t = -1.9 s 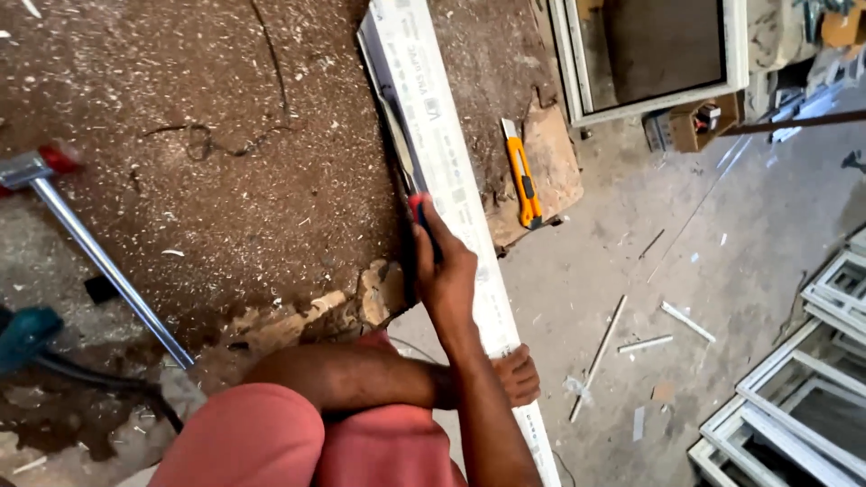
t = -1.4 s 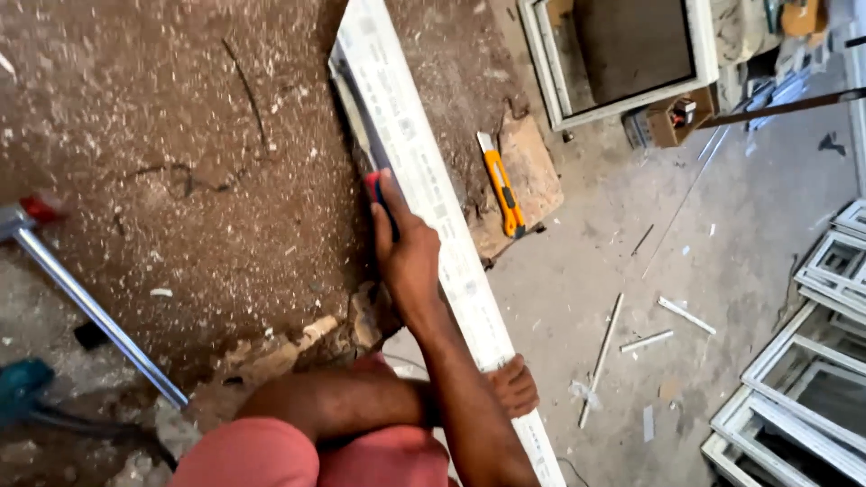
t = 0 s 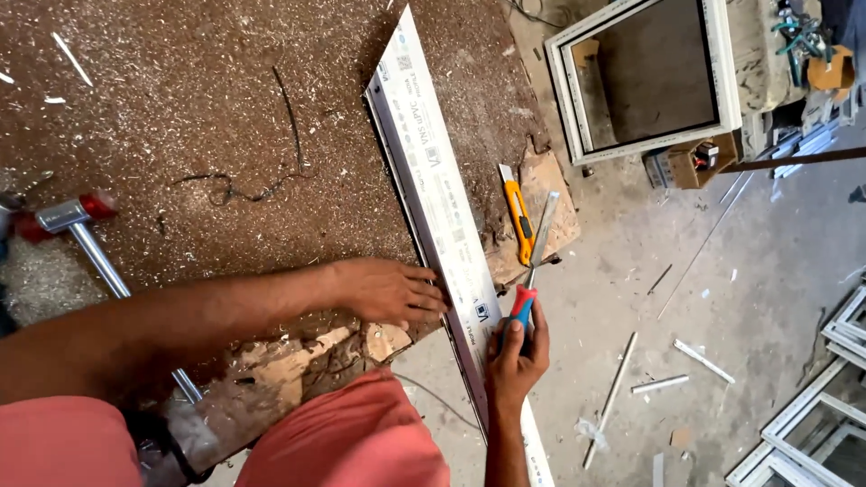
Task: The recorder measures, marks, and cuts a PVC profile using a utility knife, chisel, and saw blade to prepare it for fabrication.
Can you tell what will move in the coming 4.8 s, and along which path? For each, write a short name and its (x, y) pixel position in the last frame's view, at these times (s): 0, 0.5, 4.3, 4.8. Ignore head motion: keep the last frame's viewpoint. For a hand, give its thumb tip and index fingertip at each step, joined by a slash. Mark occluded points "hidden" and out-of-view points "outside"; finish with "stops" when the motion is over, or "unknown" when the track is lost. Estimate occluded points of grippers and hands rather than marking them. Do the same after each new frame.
chisel with red and blue handle: (529, 281) (522, 284) (402, 165) (442, 253)
left hand: (404, 328)/(441, 315) (296, 65)/(318, 26) unknown
right hand: (513, 320)/(527, 299) (508, 327)/(526, 305) (413, 201)/(410, 164) (456, 294)/(449, 256)

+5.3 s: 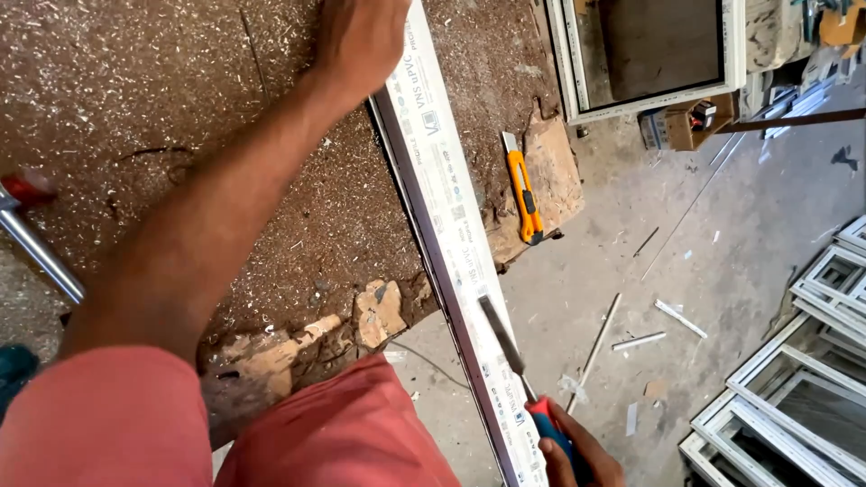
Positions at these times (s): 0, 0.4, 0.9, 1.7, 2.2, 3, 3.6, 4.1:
chisel with red and blue handle: (532, 396) (520, 388) (478, 400) (440, 248) (504, 407) (485, 363) (507, 415) outside
long white PVC profile: (470, 277) (485, 304) (485, 304) (472, 266) (494, 339) (506, 342) (513, 374) (526, 415)
left hand: outside/(399, 8) (416, 268)/(429, 243) (376, 219)/(384, 220) (384, 143)/(372, 94) (383, 142)/(376, 96) (406, 238)/(424, 220) (409, 239)/(423, 227) (418, 322)/(446, 305)
right hand: (545, 437)/(552, 403) (531, 440)/(542, 406) (474, 444)/(481, 399) (449, 281)/(447, 241) (523, 444)/(513, 393) (484, 386)/(490, 340) (527, 455)/(503, 390) outside

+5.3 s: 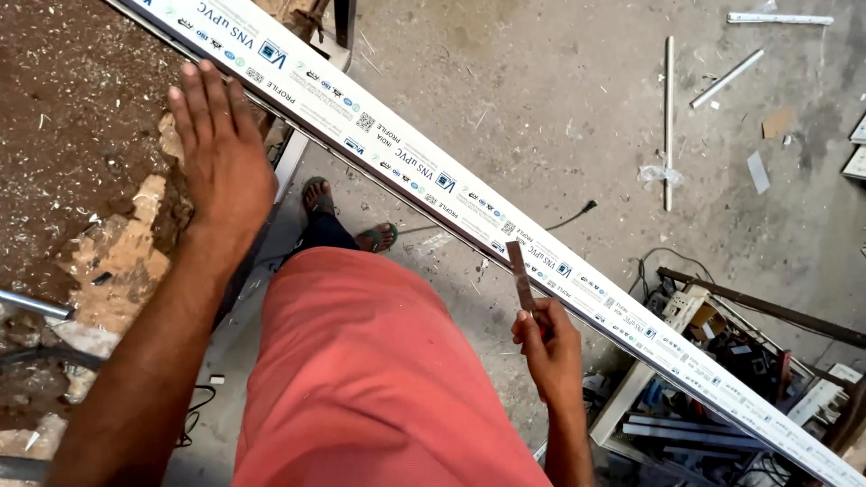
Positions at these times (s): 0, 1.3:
chisel with red and blue handle: (529, 308) (358, 168)
long white PVC profile: (447, 187) (397, 143)
left hand: (242, 146)/(231, 82) (233, 118)/(210, 61)
right hand: (519, 316)/(522, 313) (328, 162)/(327, 153)

